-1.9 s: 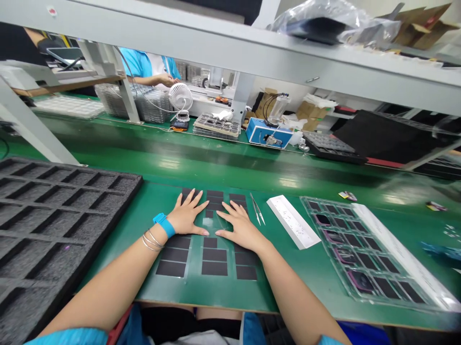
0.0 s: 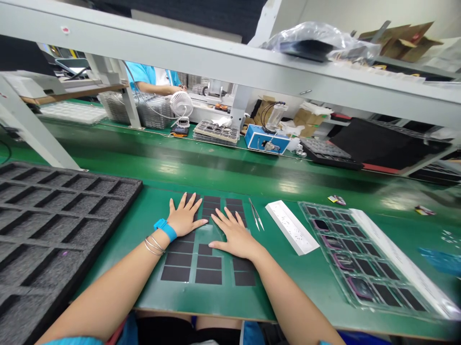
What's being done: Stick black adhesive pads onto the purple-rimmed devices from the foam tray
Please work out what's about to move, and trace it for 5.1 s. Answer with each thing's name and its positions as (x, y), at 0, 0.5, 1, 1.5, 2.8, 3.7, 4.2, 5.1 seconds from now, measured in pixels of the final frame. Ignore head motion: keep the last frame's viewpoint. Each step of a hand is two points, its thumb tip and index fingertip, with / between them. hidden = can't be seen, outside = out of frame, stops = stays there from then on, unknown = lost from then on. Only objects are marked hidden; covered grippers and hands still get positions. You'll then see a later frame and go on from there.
purple-rimmed device with yellow-taped battery: (337, 200) (337, 200) (337, 200) (337, 200) (337, 200) hidden hidden (215, 215)

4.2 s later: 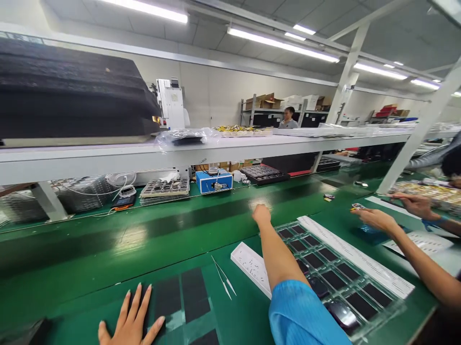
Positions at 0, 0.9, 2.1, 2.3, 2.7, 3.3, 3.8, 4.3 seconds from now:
left hand: (158, 314)/(152, 288) (146, 329)/(158, 299) outside/(149, 319) outside/(150, 317) outside/(149, 317) outside/(153, 315) outside/(154, 308) (137, 344)/(143, 306)
right hand: (251, 211)/(253, 208) (157, 337)/(152, 323) outside outside outside (155, 344)/outside (166, 328)/(166, 332) (194, 300)/(190, 290)

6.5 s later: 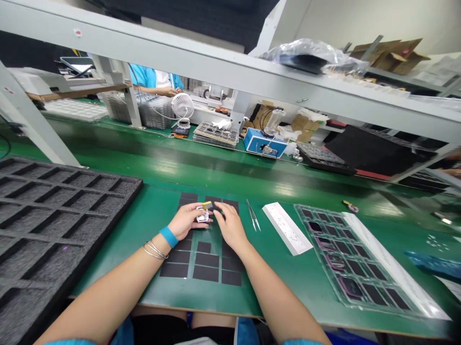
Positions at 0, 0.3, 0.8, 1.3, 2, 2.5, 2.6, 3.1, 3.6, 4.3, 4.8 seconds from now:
purple-rimmed device with yellow-taped battery: (202, 215) (196, 206) (196, 209) (196, 211) (197, 210) (196, 210) (197, 211) (204, 219) stops
left hand: (208, 211)/(209, 206) (198, 202)/(198, 197) (200, 205)/(201, 199) (200, 206)/(202, 200) (202, 206)/(202, 200) (202, 206)/(202, 200) (202, 206)/(202, 200) (212, 216)/(214, 211) (213, 218)/(216, 213) (212, 219)/(216, 213) (209, 218)/(214, 211)
right hand: (215, 213)/(211, 205) (211, 222)/(205, 218) (207, 221)/(203, 221) (205, 218)/(204, 221) (206, 219)/(205, 220) (208, 221)/(205, 224) (210, 220)/(208, 222) (209, 225)/(214, 224) (208, 224)/(213, 222) (215, 212)/(215, 212) (212, 218)/(208, 218)

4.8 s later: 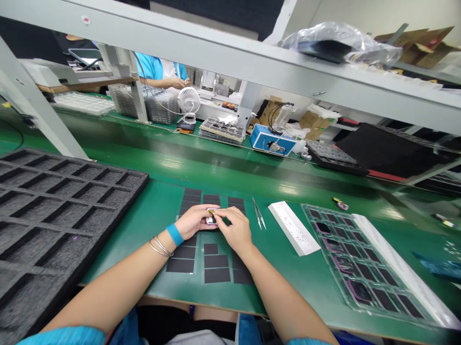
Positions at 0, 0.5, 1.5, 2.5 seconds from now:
purple-rimmed device with yellow-taped battery: (210, 218) (212, 213) (186, 190) (122, 179)
left hand: (215, 215)/(220, 207) (219, 216)/(220, 203) (193, 196)/(186, 180) (139, 179)/(133, 176)
right hand: (217, 215)/(213, 214) (214, 219)/(218, 203) (222, 209)/(223, 200) (224, 211)/(219, 205)

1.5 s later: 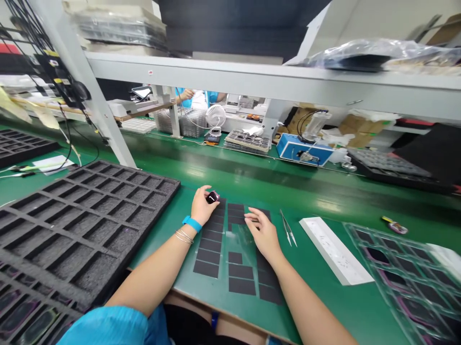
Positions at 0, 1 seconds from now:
purple-rimmed device with yellow-taped battery: (212, 197) (160, 184)
left hand: (218, 203)/(212, 187) (173, 185)/(168, 183)

